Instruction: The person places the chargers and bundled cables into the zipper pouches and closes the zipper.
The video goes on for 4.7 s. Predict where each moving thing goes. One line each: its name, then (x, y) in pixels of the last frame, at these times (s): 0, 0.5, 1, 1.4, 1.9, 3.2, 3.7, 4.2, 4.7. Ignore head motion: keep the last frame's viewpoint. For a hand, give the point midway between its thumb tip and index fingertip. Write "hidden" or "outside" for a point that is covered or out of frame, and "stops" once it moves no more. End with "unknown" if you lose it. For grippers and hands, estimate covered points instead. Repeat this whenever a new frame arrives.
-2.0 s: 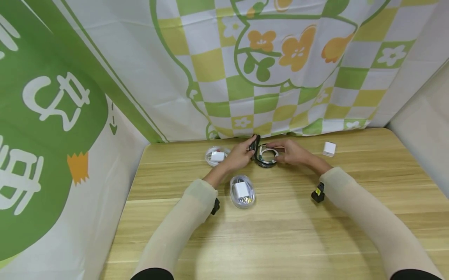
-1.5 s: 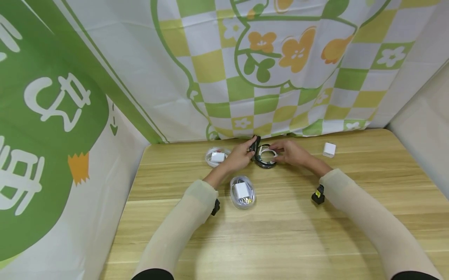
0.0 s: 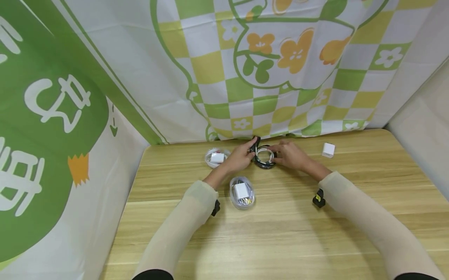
right hand: (263, 155) (263, 153) (267, 149) (276, 148) (289, 148) (314, 148) stops

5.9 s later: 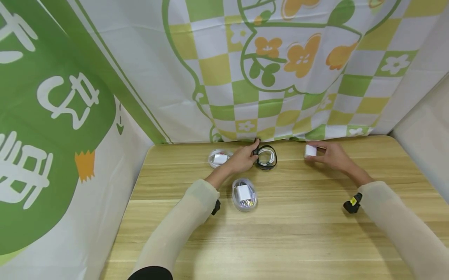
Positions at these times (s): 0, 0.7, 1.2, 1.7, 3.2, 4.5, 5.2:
white cube charger: (311, 151) (297, 152) (289, 151) (280, 152) (269, 157) stops
left hand: (252, 146) (253, 146) (254, 146) (254, 146) (257, 147) (261, 149) (262, 160)
right hand: (299, 151) (286, 152) (278, 151) (268, 153) (258, 156) (270, 149) (264, 145)

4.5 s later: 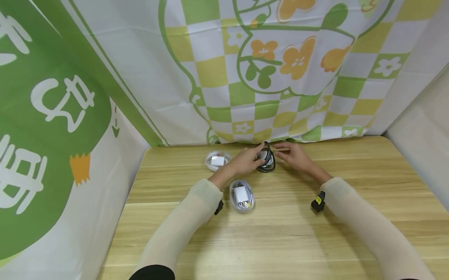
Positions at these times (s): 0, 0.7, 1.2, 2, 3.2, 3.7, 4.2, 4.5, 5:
white cube charger: (267, 159) (265, 157) (266, 157) (262, 161) (259, 161) stops
left hand: (258, 150) (259, 161) (257, 163) (254, 161) (251, 158) stops
right hand: (267, 150) (261, 147) (261, 150) (260, 157) (262, 152) (261, 151) (260, 150) (259, 151) (261, 156)

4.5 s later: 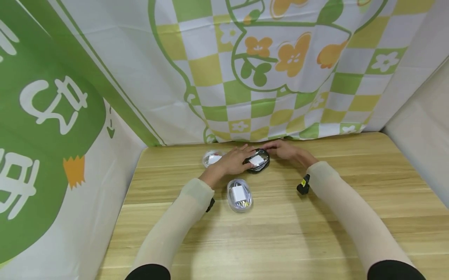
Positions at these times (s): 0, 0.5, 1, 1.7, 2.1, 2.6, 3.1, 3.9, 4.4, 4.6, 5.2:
right hand: (257, 149) (258, 154) (262, 159) stops

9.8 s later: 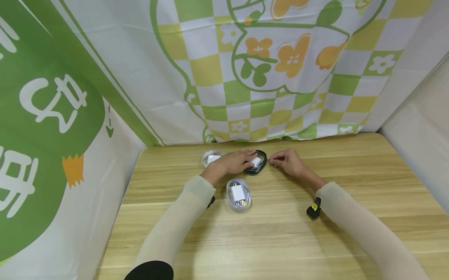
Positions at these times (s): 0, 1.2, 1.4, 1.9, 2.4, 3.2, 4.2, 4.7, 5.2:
right hand: (262, 161) (256, 169) (257, 166) (261, 161) (260, 157) (258, 156) (262, 160) (264, 164) (263, 169)

